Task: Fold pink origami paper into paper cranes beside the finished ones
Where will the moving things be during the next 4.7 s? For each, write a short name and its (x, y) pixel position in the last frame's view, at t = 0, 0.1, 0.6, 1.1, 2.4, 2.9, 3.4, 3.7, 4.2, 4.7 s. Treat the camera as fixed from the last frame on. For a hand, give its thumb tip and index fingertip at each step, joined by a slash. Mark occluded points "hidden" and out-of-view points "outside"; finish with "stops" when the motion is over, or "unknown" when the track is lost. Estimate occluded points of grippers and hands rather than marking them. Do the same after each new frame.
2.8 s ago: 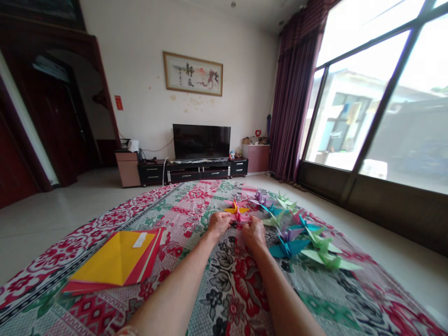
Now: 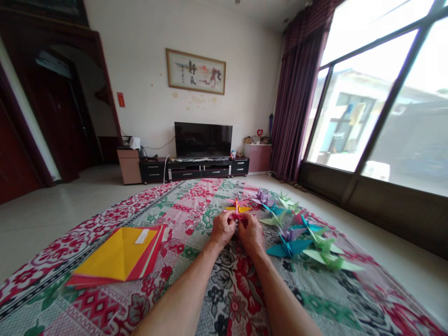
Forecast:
left hand: (232, 219)/(237, 213) (232, 219)/(237, 213) (235, 220)/(239, 216) (236, 222)/(241, 214) (232, 219)/(234, 207) (225, 217)/(229, 204) (218, 225)/(223, 215) (215, 232)/(219, 231) (194, 245)/(201, 241) (156, 248)/(144, 237)
right hand: (243, 221)/(240, 216) (242, 221)/(239, 216) (244, 224)/(242, 219) (245, 226)/(245, 213) (245, 227)/(249, 213) (249, 227)/(250, 214) (248, 217)/(243, 211) (223, 226)/(215, 226) (207, 246)/(199, 240) (169, 258)/(160, 250)

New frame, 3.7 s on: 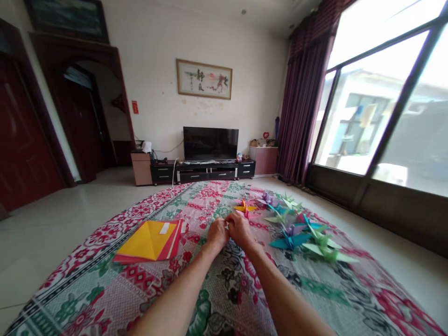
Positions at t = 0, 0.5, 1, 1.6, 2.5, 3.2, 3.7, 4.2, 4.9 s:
pink origami sheet: (177, 239) (177, 239) (177, 239) (177, 239) (177, 239) (177, 239) hidden hidden (190, 243)
yellow-topped paper stack with white label: (149, 240) (149, 240) (145, 237) (148, 237) (163, 230) (161, 231) (179, 232) stops
left hand: (225, 227)/(228, 227) (208, 236)/(214, 234) (177, 239)/(166, 229) (164, 231)/(166, 234) (171, 227)/(174, 232) (175, 227)/(177, 231) (176, 227)/(178, 230) (176, 228)/(178, 231) (179, 229)/(181, 229)
right hand: (233, 222)/(226, 222) (219, 237)/(213, 233) (188, 245)/(180, 239) (185, 241)/(178, 235) (190, 230)/(189, 227) (183, 236)/(180, 236) (194, 229)/(191, 238) (191, 233)/(191, 241) (191, 233)/(192, 242)

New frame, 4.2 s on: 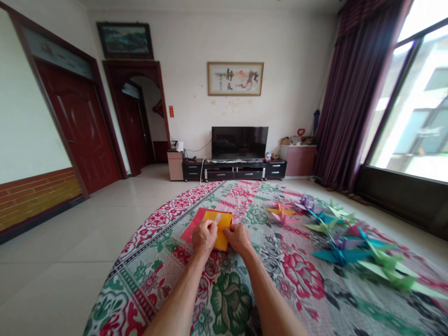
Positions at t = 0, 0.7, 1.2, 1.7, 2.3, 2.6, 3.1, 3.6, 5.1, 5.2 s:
pink origami sheet: hidden (227, 238) (228, 234) (241, 228) (266, 237) (270, 234) (272, 234) (270, 226) (266, 223) (266, 223)
yellow-topped paper stack with white label: (216, 228) (215, 228) (218, 227) (203, 225) stops
left hand: (213, 223)/(215, 225) (216, 224)/(217, 224) (215, 227)/(217, 228) (215, 221)/(214, 213) (235, 246)/(249, 231) (246, 241)/(256, 237) (250, 232)/(257, 228) (247, 229)/(252, 230) (250, 224)/(251, 227) unknown
right hand: (226, 229)/(227, 237) (227, 229)/(227, 238) (236, 223)/(234, 235) (257, 227)/(253, 227) (271, 239)/(272, 226) (274, 238)/(271, 228) (275, 239)/(276, 225) (282, 241)/(272, 225) (274, 235)/(273, 240) (274, 234)/(272, 239)

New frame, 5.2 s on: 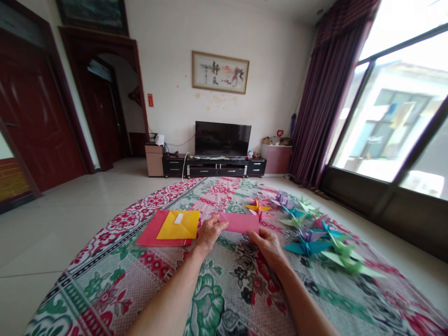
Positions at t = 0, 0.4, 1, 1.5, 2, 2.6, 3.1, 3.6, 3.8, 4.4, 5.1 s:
right hand: (249, 232)/(247, 236) (258, 227)/(249, 226) (253, 233)/(257, 212) (258, 227)/(256, 218) (255, 235)/(254, 218) (252, 229)/(251, 228) (253, 228)/(250, 228) (252, 228)/(249, 224) (250, 228)/(247, 223) (247, 230)/(247, 224) (247, 228)/(244, 229)

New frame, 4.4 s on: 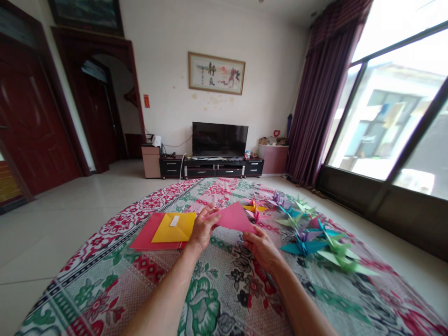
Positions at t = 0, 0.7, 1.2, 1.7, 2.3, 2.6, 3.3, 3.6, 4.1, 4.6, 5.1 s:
pink origami sheet: (234, 218) (229, 219) (229, 219) (230, 219) (234, 228) (235, 230) (234, 228) (235, 231) (235, 231) (237, 232) (235, 226)
left hand: (220, 216)/(215, 205) (230, 223)/(230, 223) (229, 220)/(230, 221) (223, 219)/(218, 217) (222, 229)/(224, 226) (223, 228)/(226, 233) (228, 232)/(228, 231) (224, 233)/(224, 230) (211, 231)/(219, 229) (226, 235)/(225, 229) (221, 228)/(227, 217)
right hand: (244, 232)/(244, 225) (244, 229)/(241, 230) (242, 229)/(242, 225) (245, 228)/(245, 227) (250, 234)/(249, 224) (250, 237)/(246, 237) (240, 243)/(231, 238) (250, 243)/(244, 243) (262, 243)/(259, 248) (249, 239)/(249, 227) (250, 237)/(246, 235)

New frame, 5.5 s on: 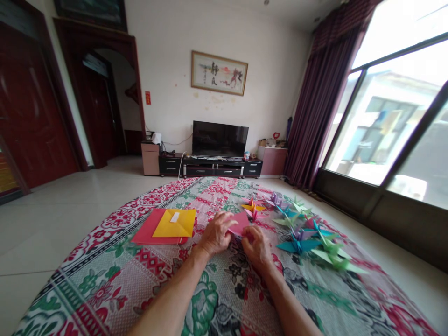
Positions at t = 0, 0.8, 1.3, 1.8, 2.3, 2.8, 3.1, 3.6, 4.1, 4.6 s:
pink origami sheet: (239, 223) (234, 232) (234, 231) (233, 230) (231, 234) (233, 229) stops
left hand: (227, 233)/(238, 225) (220, 234)/(228, 235) (224, 230)/(226, 228) (223, 235)/(226, 218) (223, 238)/(227, 242) (228, 228)/(223, 235) (227, 229)/(220, 236) (228, 231)/(226, 233) (228, 226)/(226, 230) (228, 226)/(227, 226)
right hand: (246, 237)/(242, 236) (245, 246)/(237, 242) (243, 234)/(244, 242) (242, 234)/(241, 230) (239, 244)/(235, 244) (241, 231)/(244, 227) (240, 233)/(242, 229) (240, 232)/(241, 222) (239, 232)/(238, 235) (240, 230)/(240, 237)

